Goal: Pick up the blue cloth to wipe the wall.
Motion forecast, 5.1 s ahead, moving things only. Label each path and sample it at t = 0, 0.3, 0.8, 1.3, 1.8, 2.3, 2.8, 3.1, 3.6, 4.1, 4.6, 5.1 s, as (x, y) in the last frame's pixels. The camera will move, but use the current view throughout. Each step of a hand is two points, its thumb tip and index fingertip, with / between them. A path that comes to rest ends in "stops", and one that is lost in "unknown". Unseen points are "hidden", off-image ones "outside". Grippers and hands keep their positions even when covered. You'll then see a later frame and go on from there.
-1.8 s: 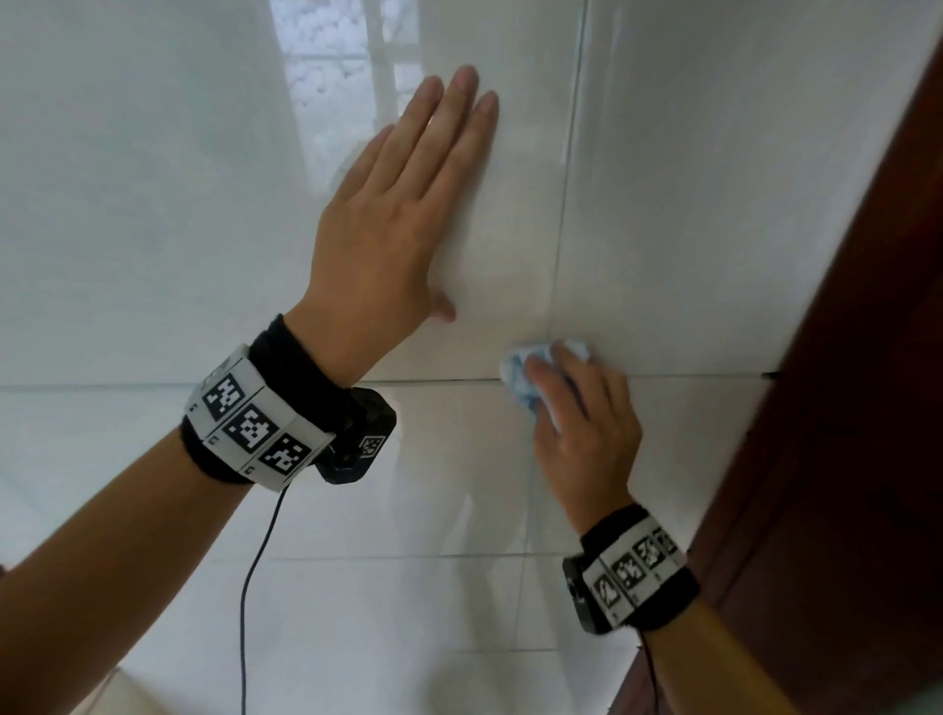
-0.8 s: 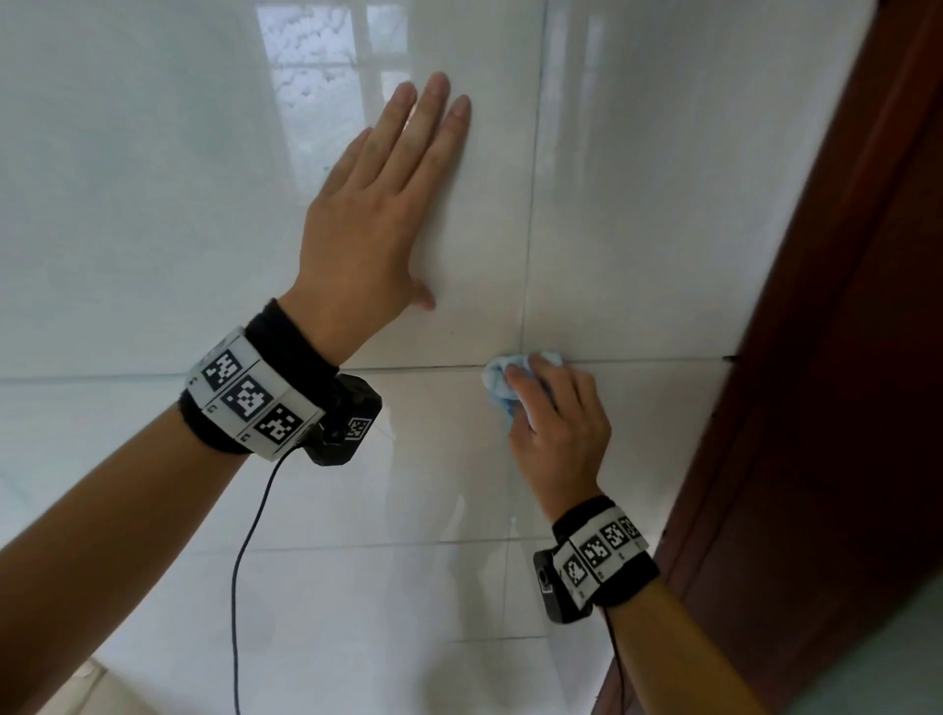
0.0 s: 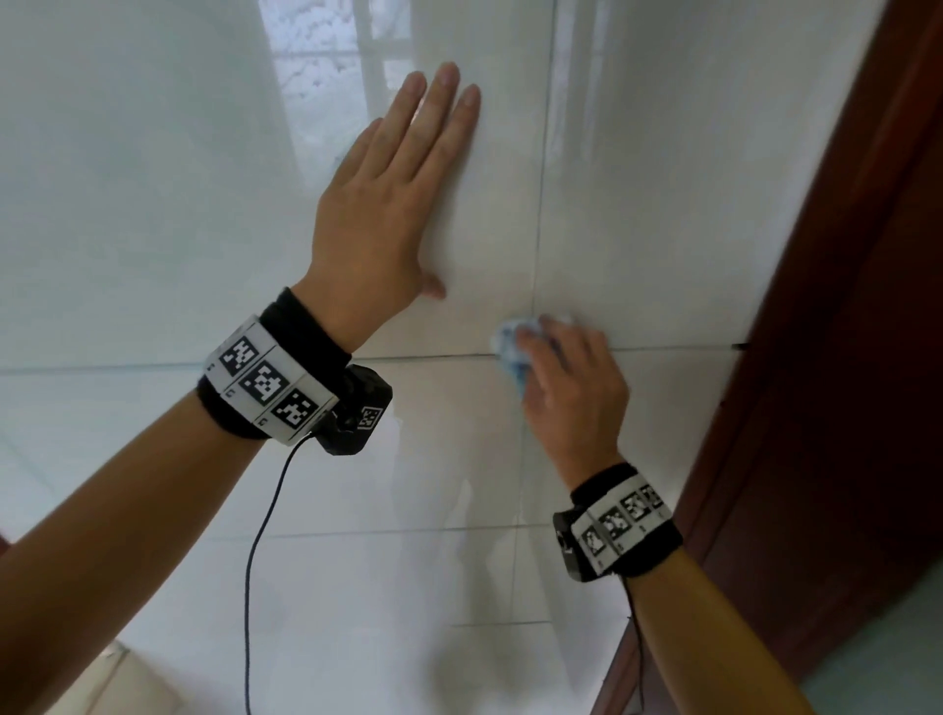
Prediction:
blue cloth: (520, 343) (566, 247) (561, 354) (417, 366) (433, 363) (134, 385) (202, 379) outside (160, 396) (381, 387) (549, 275) (502, 368)
left hand: (444, 311)/(448, 95) (449, 307)/(447, 98) (447, 305)/(431, 98) (323, 266)/(236, 192) (147, 276)/(135, 189) outside outside outside outside (76, 314)/(102, 226) (336, 279)/(354, 190) (394, 277)/(405, 192)
right hand: (545, 356)/(527, 330) (583, 257)/(577, 226) (571, 366)/(576, 341) (422, 387)/(421, 364) (434, 379)/(442, 353) (150, 410)/(139, 386) (206, 395)/(207, 370) (9, 422)/outside (193, 422)/(154, 391) (396, 395)/(388, 372) (559, 284)/(564, 255) (510, 378)/(510, 360)

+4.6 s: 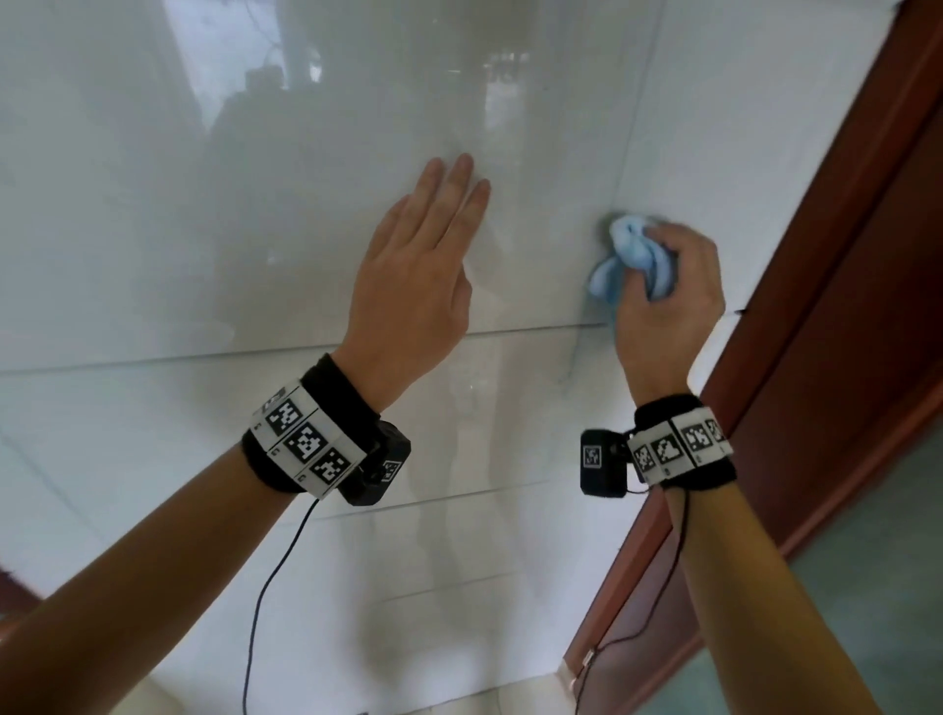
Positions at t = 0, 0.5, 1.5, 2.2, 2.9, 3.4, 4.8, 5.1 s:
blue cloth: (632, 257) (559, 340) (555, 335) (547, 417) (555, 392) (566, 408) (566, 468) (604, 457)
left hand: (448, 263)/(475, 177) (490, 259)/(512, 179) (480, 281)/(513, 205) (491, 308)/(513, 230) (475, 319)/(515, 244) (475, 332)/(515, 257) (510, 391)/(519, 326) (558, 472)/(538, 419)
right hand: (642, 264)/(648, 238) (565, 349)/(568, 332) (564, 348)/(569, 326) (546, 429)/(558, 402) (555, 397)/(565, 382) (566, 418)/(577, 397) (574, 445)/(581, 435) (600, 437)/(608, 414)

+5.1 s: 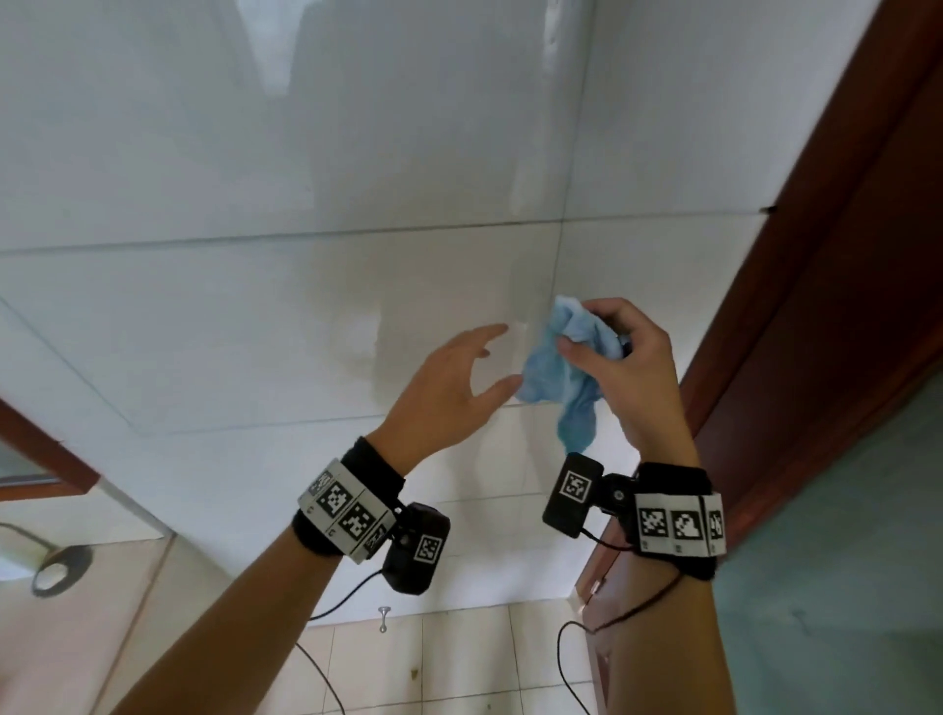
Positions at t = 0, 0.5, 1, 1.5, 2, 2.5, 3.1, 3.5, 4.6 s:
blue cloth: (567, 364) (535, 376) (507, 371) (503, 367) (628, 325) (559, 276) (543, 384) (541, 421) (563, 308)
left hand: (517, 377)/(505, 324) (481, 367)/(483, 367) (462, 340)/(460, 340) (480, 332)/(507, 308) (473, 345)/(486, 255) (460, 328)/(432, 209) (468, 330)/(433, 210) (466, 327)/(437, 211) (463, 329)/(440, 221)
right hand: (563, 342)/(576, 318) (563, 356)/(564, 326) (524, 363)/(513, 334) (533, 318)/(501, 347) (622, 327)/(644, 308) (545, 294)/(564, 272) (534, 399)/(550, 377) (530, 423)/(553, 408) (546, 308)/(577, 295)

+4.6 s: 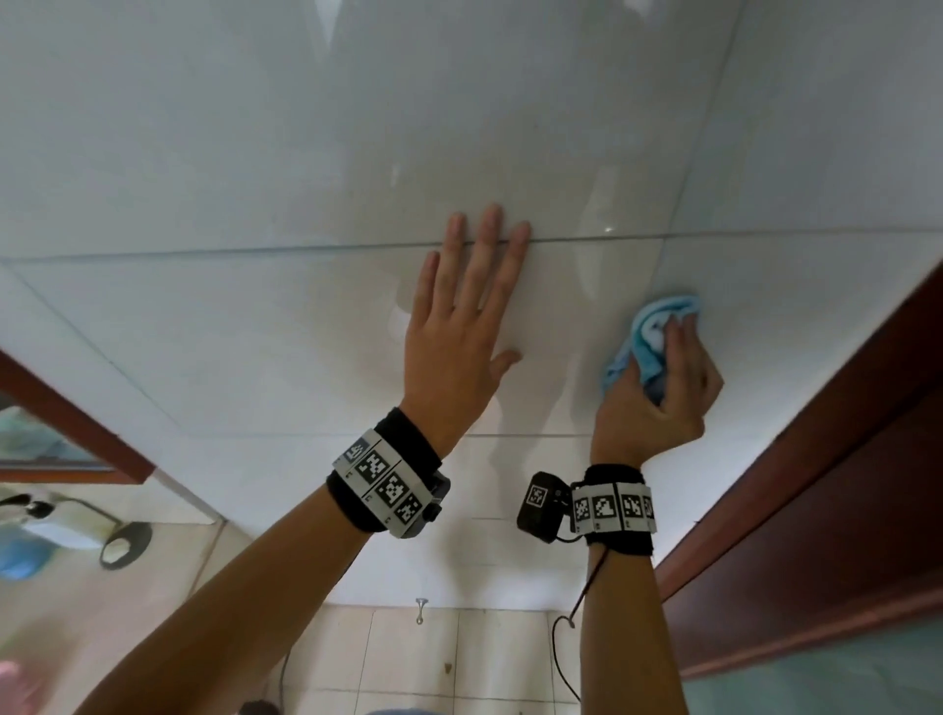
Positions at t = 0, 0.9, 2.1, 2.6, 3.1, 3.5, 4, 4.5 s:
blue cloth: (651, 341) (719, 168) outside outside outside outside outside outside
left hand: (525, 358)/(507, 234) (311, 210)/(275, 103) (322, 47)/outside outside outside outside outside outside
right hand: (630, 339)/(671, 325) (687, 188)/(755, 144) outside outside outside outside outside outside

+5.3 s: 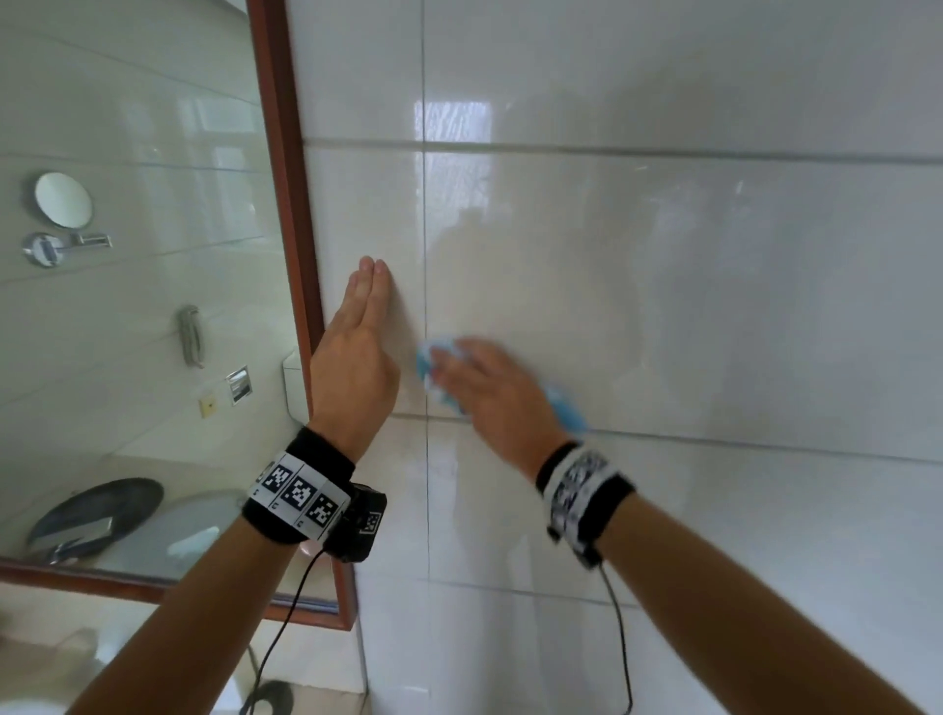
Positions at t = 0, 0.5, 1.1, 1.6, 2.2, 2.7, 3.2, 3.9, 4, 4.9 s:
blue cloth: (443, 370) (521, 242) (618, 262) (691, 246) (785, 188) outside outside (601, 122) (670, 137) (924, 315)
left hand: (357, 360)/(375, 269) (361, 387)/(390, 296) (459, 350)/(491, 250) (561, 305)/(591, 202) (664, 246)/(680, 145) (647, 184)/(656, 105) (588, 171)/(620, 56) (501, 216)/(517, 108) (539, 231)/(565, 121) (799, 313)/(831, 220)
right hand: (464, 388)/(441, 363) (544, 264)/(517, 232) (639, 271)/(609, 250) (718, 259)/(692, 227) (819, 213)/(788, 167) outside (773, 11)/outside (646, 154)/(602, 117) (706, 160)/(662, 132) outside/(934, 294)

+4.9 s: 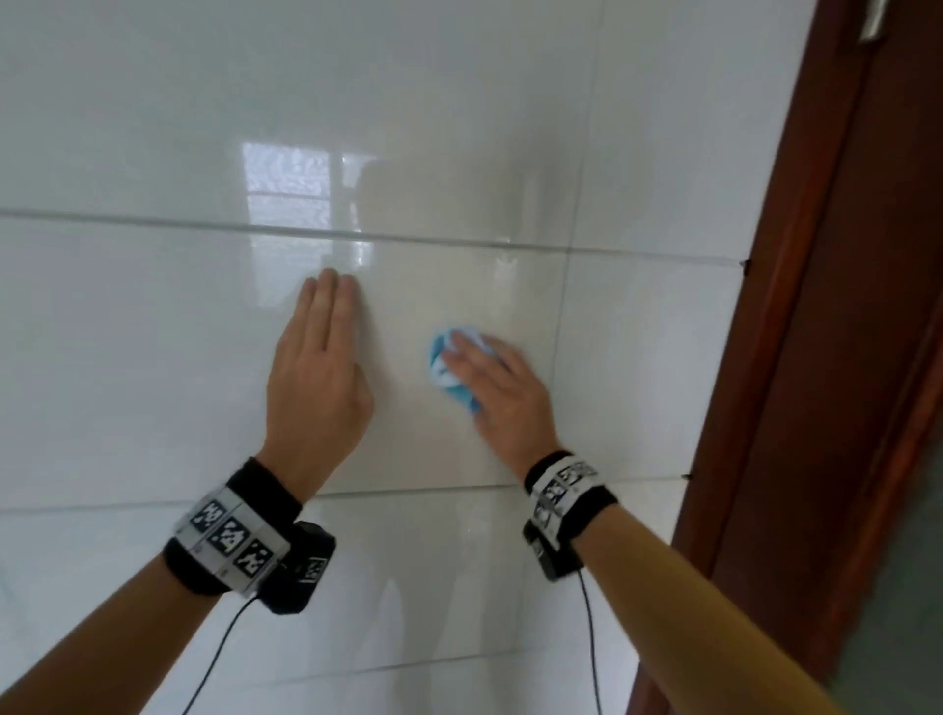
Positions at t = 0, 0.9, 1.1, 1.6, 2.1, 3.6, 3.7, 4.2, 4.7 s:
blue cloth: (455, 364) (447, 478) (452, 363) (255, 541) (320, 378) outside hidden hidden hidden
left hand: (331, 371)/(340, 287) (273, 481)/(268, 402) (229, 510)/(216, 433) (144, 550)/(136, 465) (93, 552)/(133, 466) unknown
right hand: (481, 374)/(455, 347) (470, 488)/(446, 461) (471, 389)/(460, 347) (280, 546)/(250, 520) (330, 395)/(331, 364) outside unknown

